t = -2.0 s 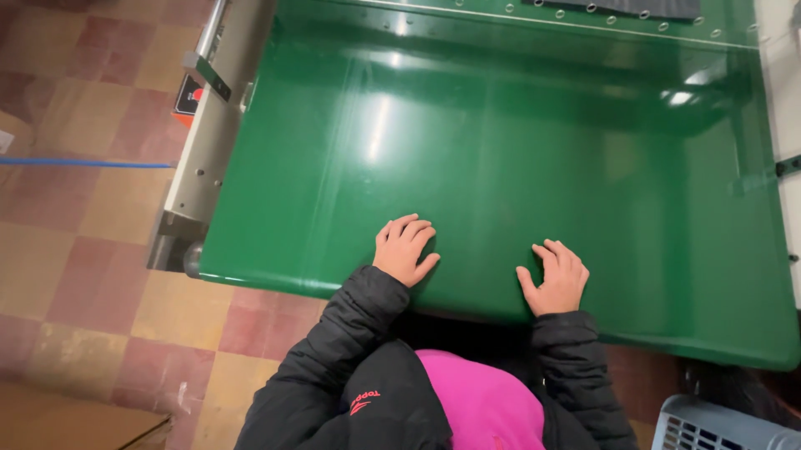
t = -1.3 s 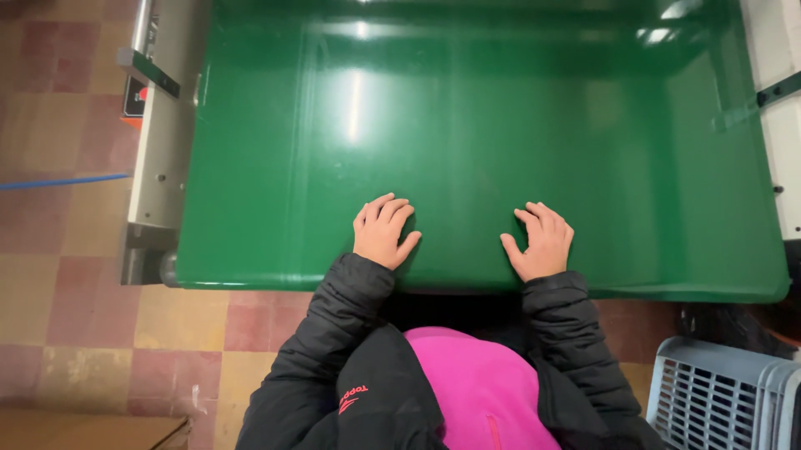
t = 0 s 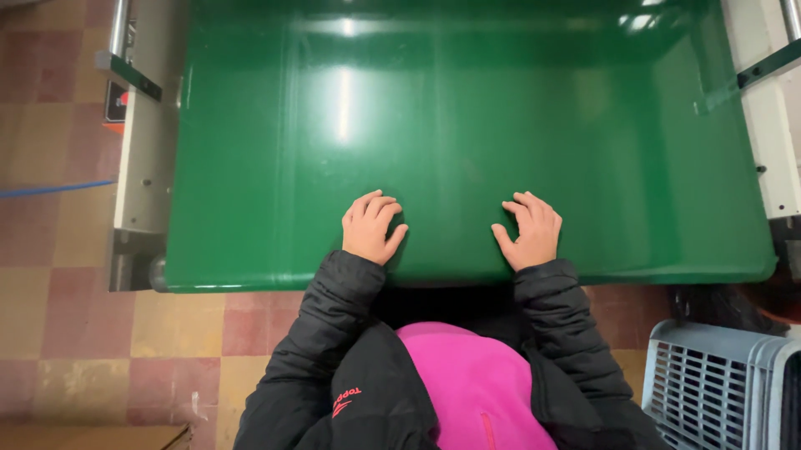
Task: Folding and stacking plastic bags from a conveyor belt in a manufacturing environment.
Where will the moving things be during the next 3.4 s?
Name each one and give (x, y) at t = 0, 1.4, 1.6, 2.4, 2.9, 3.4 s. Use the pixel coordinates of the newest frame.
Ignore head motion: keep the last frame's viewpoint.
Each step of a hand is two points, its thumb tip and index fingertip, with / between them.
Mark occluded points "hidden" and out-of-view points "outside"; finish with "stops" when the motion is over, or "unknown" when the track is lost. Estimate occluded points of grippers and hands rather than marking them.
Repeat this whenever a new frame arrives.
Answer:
left hand: (403, 227)/(398, 209) (411, 237)/(407, 217) (421, 247)/(420, 227) (444, 400)/(463, 409) (455, 426)/(475, 438) outside

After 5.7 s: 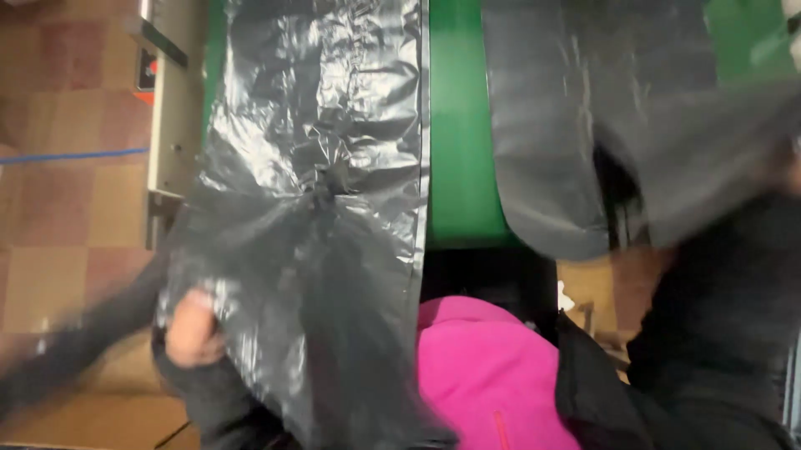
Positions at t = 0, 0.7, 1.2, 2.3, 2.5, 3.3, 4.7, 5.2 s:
glossy black plastic bag: (319, 212) (358, 76) (370, 105) (393, 45) (396, 62) (372, 96) (329, 142) (324, 145)
left hand: (182, 240)/(214, 216) (275, 113)/(243, 93) (257, 169)/(248, 167) (322, 83)/(299, 56) (422, 55)/(410, 18) (220, 44)/(281, 52) (275, 212)/(275, 207) (268, 123)/(253, 120)

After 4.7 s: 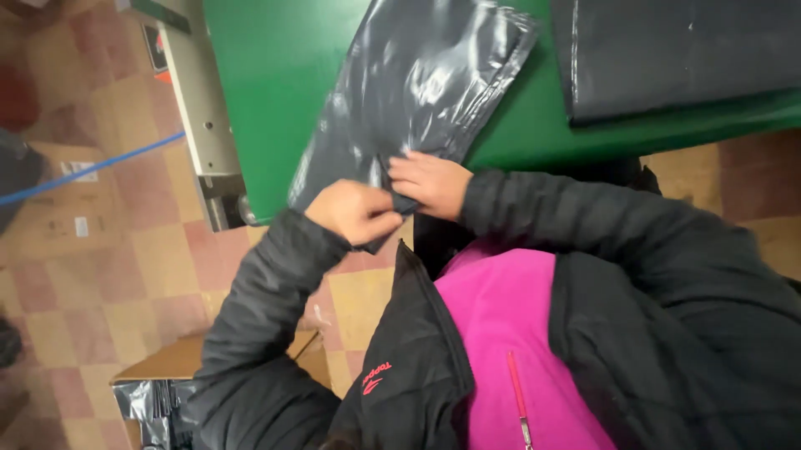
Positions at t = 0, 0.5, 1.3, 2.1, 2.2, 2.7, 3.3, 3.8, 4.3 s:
glossy black plastic bag: (407, 112) (397, 115) (492, 86) stops
dark grey plastic bag: (682, 56) (682, 56) outside outside outside outside outside outside outside
left hand: (374, 207)/(373, 201) (337, 107)/(319, 107) outside outside outside outside outside outside outside
right hand: (417, 195)/(397, 170) (514, 136)/(489, 137) outside outside outside outside outside outside outside

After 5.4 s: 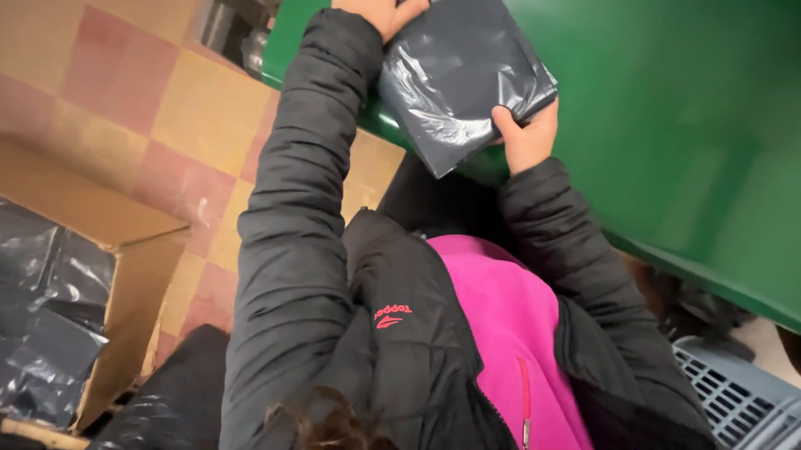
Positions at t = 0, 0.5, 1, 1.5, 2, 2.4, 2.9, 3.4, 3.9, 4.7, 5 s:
glossy black plastic bag: (565, 99) (520, 106) outside hidden hidden hidden hidden hidden hidden hidden hidden
dark grey plastic bag: (466, 77) (511, 112) outside hidden hidden hidden hidden hidden hidden hidden hidden
glossy black plastic bag: outside outside outside outside outside (480, 26) (539, 83) outside outside outside outside
dark grey plastic bag: outside outside outside outside outside (713, 229) (771, 147) (797, 114) stops
right hand: (493, 109)/(525, 84) (529, 108)/(579, 64) outside (540, 308)/(556, 297) (673, 289)/(638, 272) (660, 353)/(665, 340) outside (573, 108)/(576, 95) (604, 136)/(603, 140) outside outside

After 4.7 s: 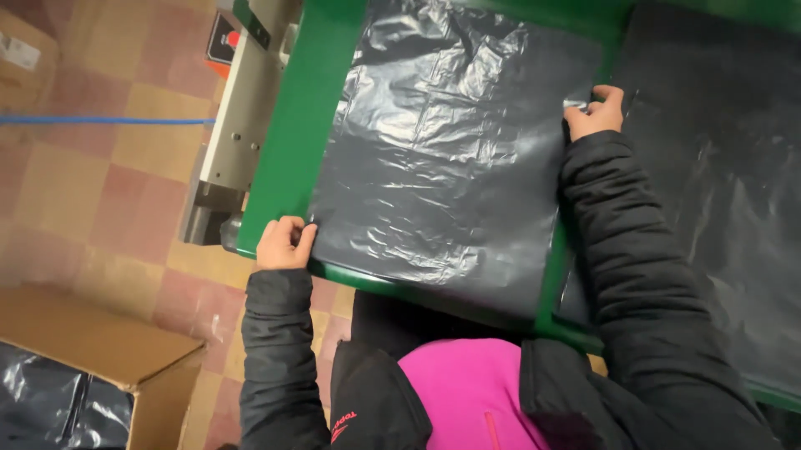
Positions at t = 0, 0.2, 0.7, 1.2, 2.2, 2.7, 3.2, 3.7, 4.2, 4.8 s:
glossy black plastic bag: (451, 156) (452, 152) (464, 154) (457, 151) (414, 210) (406, 186) (363, 206) (370, 227) stops
dark grey plastic bag: (713, 188) (713, 188) (713, 188) (713, 188) (713, 188) (713, 188) (713, 188) (680, 190) (686, 200) (685, 111)
left hand: (311, 227)/(300, 226) (315, 223)/(304, 227) (386, 214)/(373, 194) (330, 94)/(385, 106) (351, 322)/(353, 314) (333, 206)/(348, 194) (340, 187)/(309, 177) (657, 102)/(671, 52) (667, 107)/(669, 79) outside
right hand: (567, 108)/(597, 87) (571, 95)/(601, 75) (556, 57)/(579, 31) (550, 89)/(554, 73) (400, 315)/(389, 289) (473, 220)/(454, 215) (715, 361)/(743, 348) outside outside outside

